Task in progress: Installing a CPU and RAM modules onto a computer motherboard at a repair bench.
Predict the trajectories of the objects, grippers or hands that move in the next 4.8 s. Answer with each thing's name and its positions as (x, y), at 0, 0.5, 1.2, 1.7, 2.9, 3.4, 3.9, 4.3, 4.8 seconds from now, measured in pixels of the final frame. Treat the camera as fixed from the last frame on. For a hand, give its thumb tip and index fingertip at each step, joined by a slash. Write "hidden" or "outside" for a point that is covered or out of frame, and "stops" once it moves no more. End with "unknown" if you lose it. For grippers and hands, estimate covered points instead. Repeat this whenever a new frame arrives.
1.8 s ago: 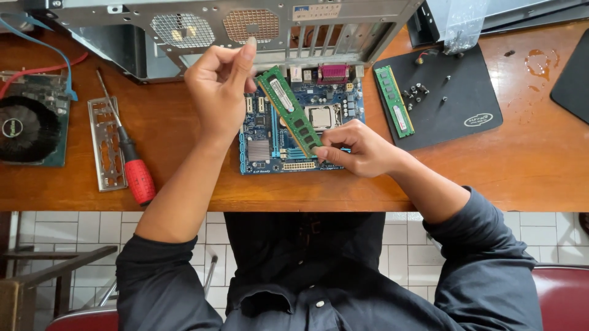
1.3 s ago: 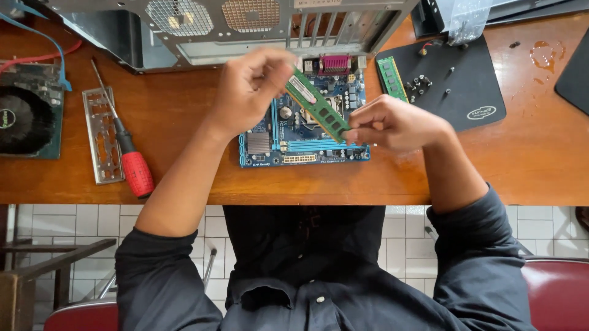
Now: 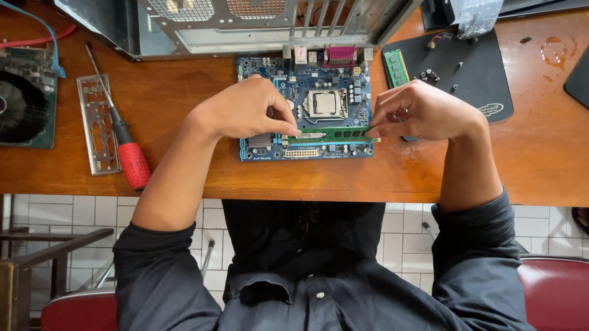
left hand: (297, 134)/(293, 136) (298, 133)/(294, 136) (300, 135)/(296, 136) (300, 135)/(297, 136) (299, 145)/(293, 141) (300, 147)/(298, 139) (299, 151)/(298, 141) (296, 155)/(293, 140) (281, 77)/(276, 91)
right hand: (370, 139)/(375, 139) (371, 140)/(375, 140) (373, 140)/(378, 139) (373, 140)/(374, 140) (377, 143)/(369, 138) (370, 145)/(367, 139) (369, 146)/(367, 140) (369, 146)/(368, 139) (451, 60)/(451, 65)

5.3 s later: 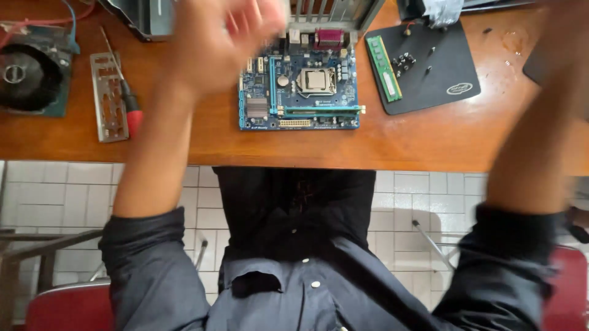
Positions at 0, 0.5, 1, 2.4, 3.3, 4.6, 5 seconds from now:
right hand: (464, 69)/(428, 57) (357, 109)/(355, 107) (356, 102)/(354, 102) (356, 97)/(364, 98) (346, 102)/(370, 109) (346, 102)/(376, 107) (354, 106)/(378, 102)

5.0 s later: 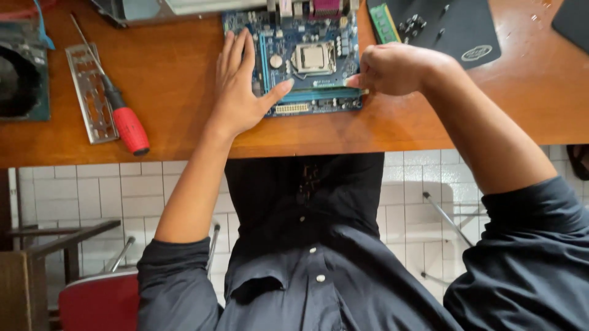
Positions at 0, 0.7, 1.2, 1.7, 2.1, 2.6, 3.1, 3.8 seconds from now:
green RAM stick: (387, 33) (387, 33) (387, 33) (389, 50) (415, 46) (390, 117) (390, 117) (356, 116)
left hand: (289, 82)/(249, 31) (292, 78)/(256, 95) (275, 86)/(256, 89) (254, 87)/(242, 93) (254, 89)/(242, 94) (279, 121)/(274, 99) (278, 119)/(273, 103) (356, 157)/(347, 126)
right hand: (356, 86)/(383, 80) (345, 84)/(377, 93) (388, 47)/(421, 53) (395, 84)/(414, 74) (425, 57)/(441, 54) (387, 125)/(375, 90) (387, 126)/(369, 92) (349, 98)/(351, 91)

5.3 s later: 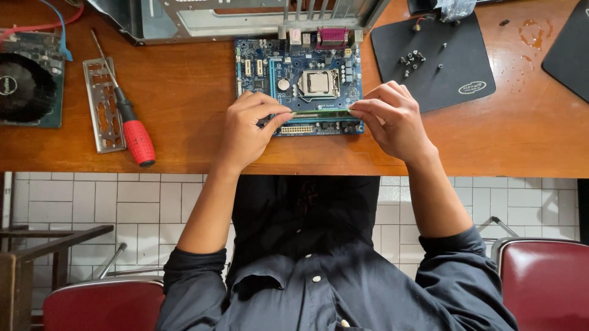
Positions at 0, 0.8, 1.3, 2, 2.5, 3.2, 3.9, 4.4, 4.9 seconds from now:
left hand: (289, 112)/(290, 113) (292, 114)/(292, 113) (292, 113)/(292, 112) (296, 109)/(257, 71) (298, 111)/(258, 68) (294, 106)/(258, 63) (289, 105)/(259, 66) (293, 107)/(260, 65) (275, 97)/(257, 80)
right hand: (355, 109)/(354, 108) (354, 113)/(354, 112) (356, 115)/(359, 114) (355, 112)/(365, 79) (353, 106)/(357, 82) (357, 100)/(357, 80) (372, 93)/(357, 81) (360, 111)/(357, 83) (385, 96)/(382, 85)

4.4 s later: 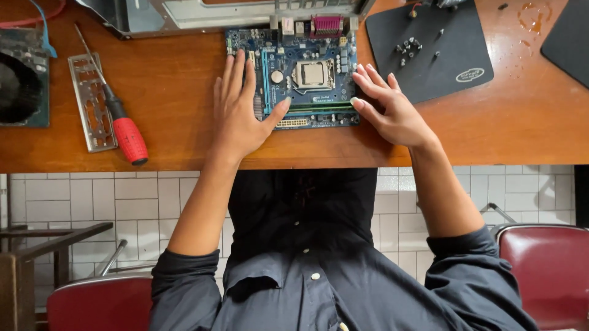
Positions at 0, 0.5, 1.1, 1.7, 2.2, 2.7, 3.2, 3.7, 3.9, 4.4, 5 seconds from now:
left hand: (287, 102)/(252, 59) (269, 93)/(250, 75) (295, 102)/(270, 122) (291, 89)/(260, 125) (298, 102)/(268, 126) (291, 24)/(282, 35) (298, 49)/(289, 51) (286, 42)/(279, 34) (280, 42)/(273, 26) (289, 47)/(275, 14) (280, 46)/(277, 23)
right hand: (356, 104)/(352, 76) (381, 89)/(378, 77) (355, 101)/(370, 124) (358, 97)/(367, 121) (352, 103)/(366, 123) outside/(420, 6) (357, 38)/(359, 33) (339, 70)/(351, 74) (354, 62)/(365, 65) (350, 124)/(356, 92) (347, 117)/(349, 104)

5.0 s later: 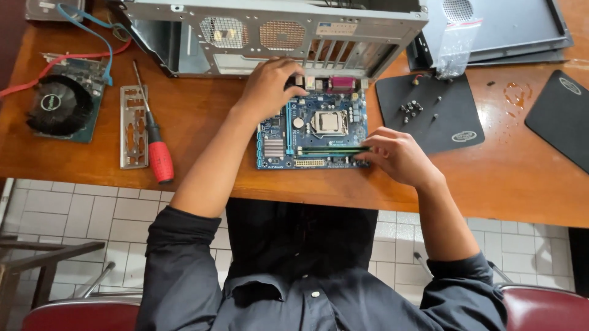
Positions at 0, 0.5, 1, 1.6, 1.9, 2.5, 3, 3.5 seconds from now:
green RAM stick: (335, 148) (359, 151) (371, 135) (360, 132) stops
green RAM stick: (335, 154) (364, 156) (378, 138) (366, 132) stops
blue motherboard: (312, 125) (328, 138) (335, 142) (329, 148) (328, 150) stops
left hand: (306, 95)/(305, 76) (300, 113)/(289, 99) (304, 143)/(284, 138) (304, 156)/(283, 155) (307, 163)/(280, 158) (310, 169)/(280, 160) (244, 142)/(238, 144) (75, 92)/(26, 91)
right hand: (359, 159)/(362, 149) (387, 142)/(385, 132) (390, 102)/(389, 90) (364, 103)/(368, 97) (363, 105)/(369, 96) (342, 150)/(330, 135) (395, 87)/(400, 90) (384, 94)/(390, 106)

